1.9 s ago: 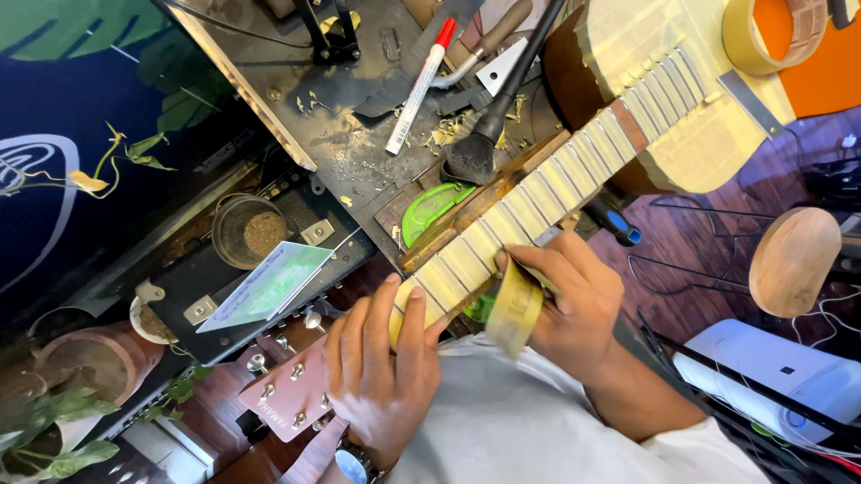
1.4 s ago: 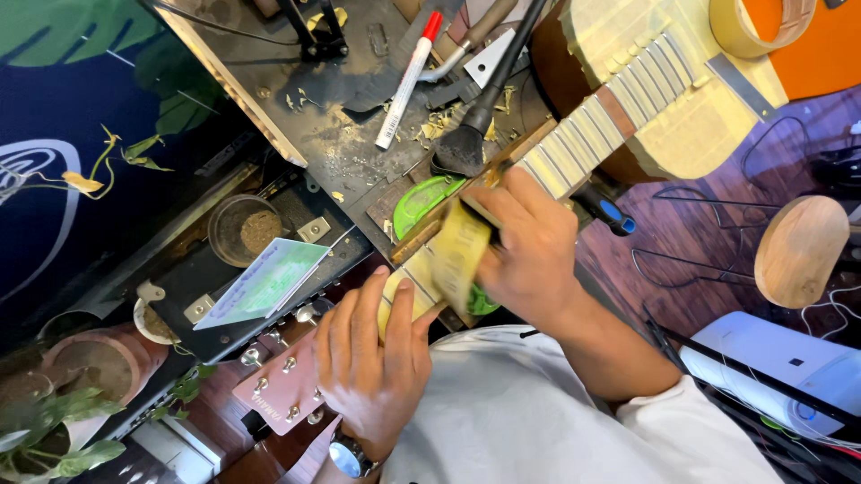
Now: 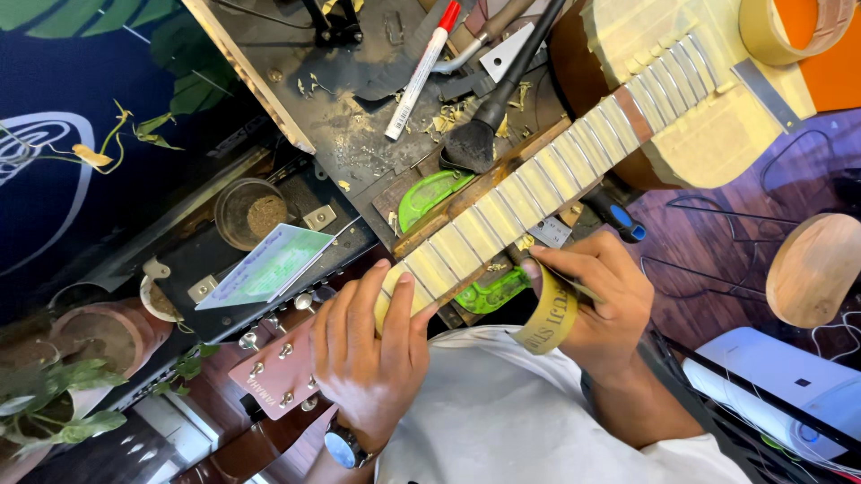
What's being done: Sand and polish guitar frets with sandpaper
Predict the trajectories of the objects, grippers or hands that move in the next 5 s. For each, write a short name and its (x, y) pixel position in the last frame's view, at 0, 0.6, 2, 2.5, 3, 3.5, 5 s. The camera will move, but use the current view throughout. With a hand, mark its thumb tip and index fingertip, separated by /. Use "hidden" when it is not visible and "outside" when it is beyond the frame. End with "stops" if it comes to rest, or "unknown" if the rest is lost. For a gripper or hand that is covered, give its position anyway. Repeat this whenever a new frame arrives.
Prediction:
yellow-backed sandpaper strip: (552, 312) (511, 298) (454, 243) (475, 272) (499, 292) (507, 304) (515, 297)
right hand: (527, 263)/(538, 251) (493, 248)/(504, 238) (483, 225)/(474, 197) (486, 237)/(483, 209) (507, 255)/(499, 229) (504, 264)/(510, 235) (492, 247)/(504, 234)

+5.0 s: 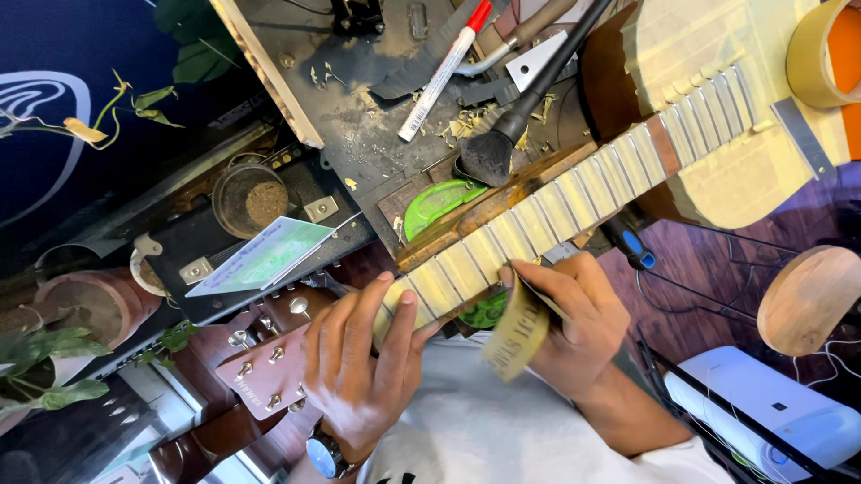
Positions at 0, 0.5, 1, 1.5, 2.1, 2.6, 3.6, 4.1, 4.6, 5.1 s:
yellow-backed sandpaper strip: (518, 327) (548, 364) (572, 422) (580, 457) (565, 449) (548, 400) (547, 432) (545, 438) (551, 454) (532, 425)
left hand: (432, 327)/(410, 296) (422, 333)/(410, 306) (443, 361)/(423, 329) (501, 427)/(508, 397) (489, 415)/(486, 402) (503, 418)/(503, 391) (493, 379)/(492, 365) (507, 402)/(503, 382) (521, 412)/(514, 398) (484, 389)/(483, 381)
right hand: (499, 271)/(513, 260) (533, 317)/(544, 310) (533, 371)/(543, 357) (517, 419)/(521, 397) (495, 422)/(503, 397) (523, 409)/(517, 393) (497, 391)/(505, 376) (498, 401)/(506, 387) (506, 413)/(509, 393) (589, 437)/(591, 416)

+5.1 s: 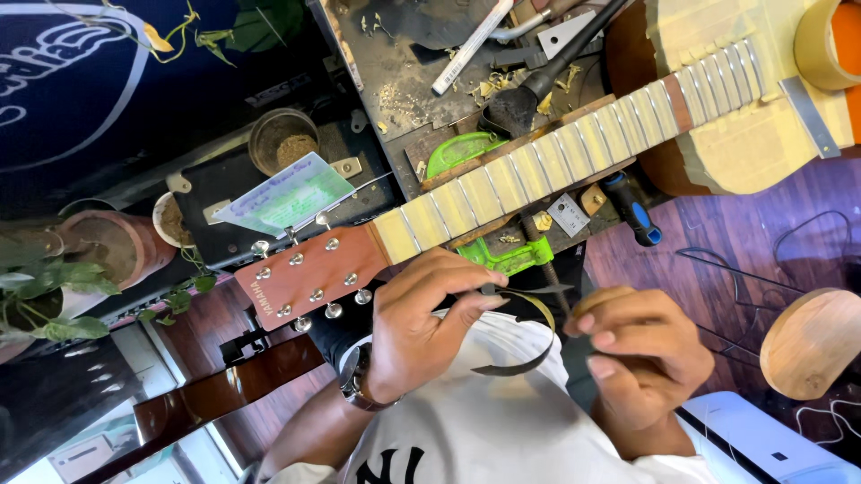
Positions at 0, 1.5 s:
right hand: (591, 351)/(594, 331) (653, 327)/(581, 280)

